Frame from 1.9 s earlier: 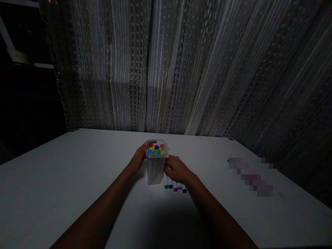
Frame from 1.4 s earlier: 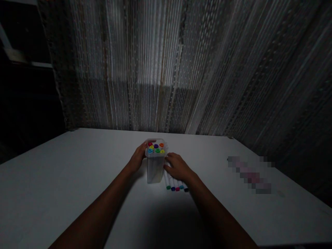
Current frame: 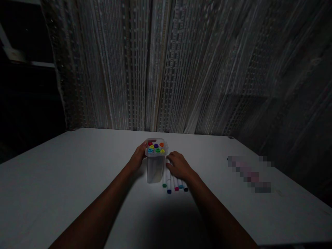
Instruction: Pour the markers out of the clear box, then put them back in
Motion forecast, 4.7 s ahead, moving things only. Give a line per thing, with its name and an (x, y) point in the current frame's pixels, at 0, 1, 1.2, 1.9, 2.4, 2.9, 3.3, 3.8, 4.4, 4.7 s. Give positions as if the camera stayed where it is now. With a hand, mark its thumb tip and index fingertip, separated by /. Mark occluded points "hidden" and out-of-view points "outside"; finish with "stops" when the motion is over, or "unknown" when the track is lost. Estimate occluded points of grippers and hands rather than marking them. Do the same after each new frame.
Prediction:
white marker with light blue cap: (179, 180) (179, 180) (179, 180) (178, 172) (178, 171) (181, 172) (182, 176) (182, 175) (180, 169) (179, 169)
white marker with black cap: (184, 183) (184, 183) (184, 183) (182, 175) (183, 173) (186, 178) (187, 180) (187, 180) (185, 175) (184, 173)
right hand: (166, 163)/(166, 160) (170, 161)/(169, 157) (175, 159)/(174, 156) (180, 159)/(179, 158) (180, 156)/(181, 153) (178, 158)/(178, 157) (173, 161)/(175, 161) (177, 157)/(176, 158) (183, 158)/(181, 157) (184, 157)/(183, 157)

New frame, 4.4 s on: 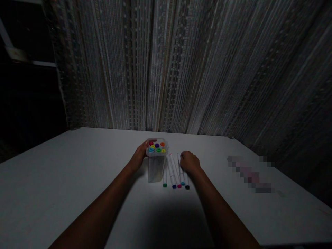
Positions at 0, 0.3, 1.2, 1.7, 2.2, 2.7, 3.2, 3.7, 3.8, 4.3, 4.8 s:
white marker with light blue cap: (181, 169) (180, 169) (181, 175) (182, 177) (182, 177) (182, 177) (182, 177) (182, 174) stops
right hand: (184, 158)/(181, 157) (185, 157)/(183, 157) (174, 158)/(175, 155) (171, 160)/(172, 156) (171, 161)/(173, 160) (175, 160)/(174, 161) (176, 161)/(174, 160) (181, 160)/(177, 155) (182, 161)/(177, 155) (181, 159)/(179, 155) (178, 157)/(178, 157)

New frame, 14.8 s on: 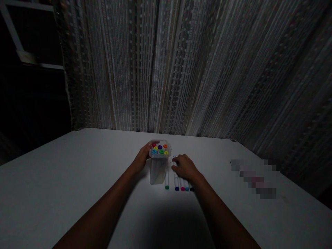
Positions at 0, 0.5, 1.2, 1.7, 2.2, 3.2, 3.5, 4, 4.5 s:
right hand: (173, 166)/(172, 161) (169, 164)/(168, 160) (168, 168)/(167, 166) (171, 164)/(170, 160) (178, 160)/(175, 157) (178, 159)/(176, 156) (178, 160)/(176, 157) (179, 160)/(176, 158) (183, 164)/(177, 158)

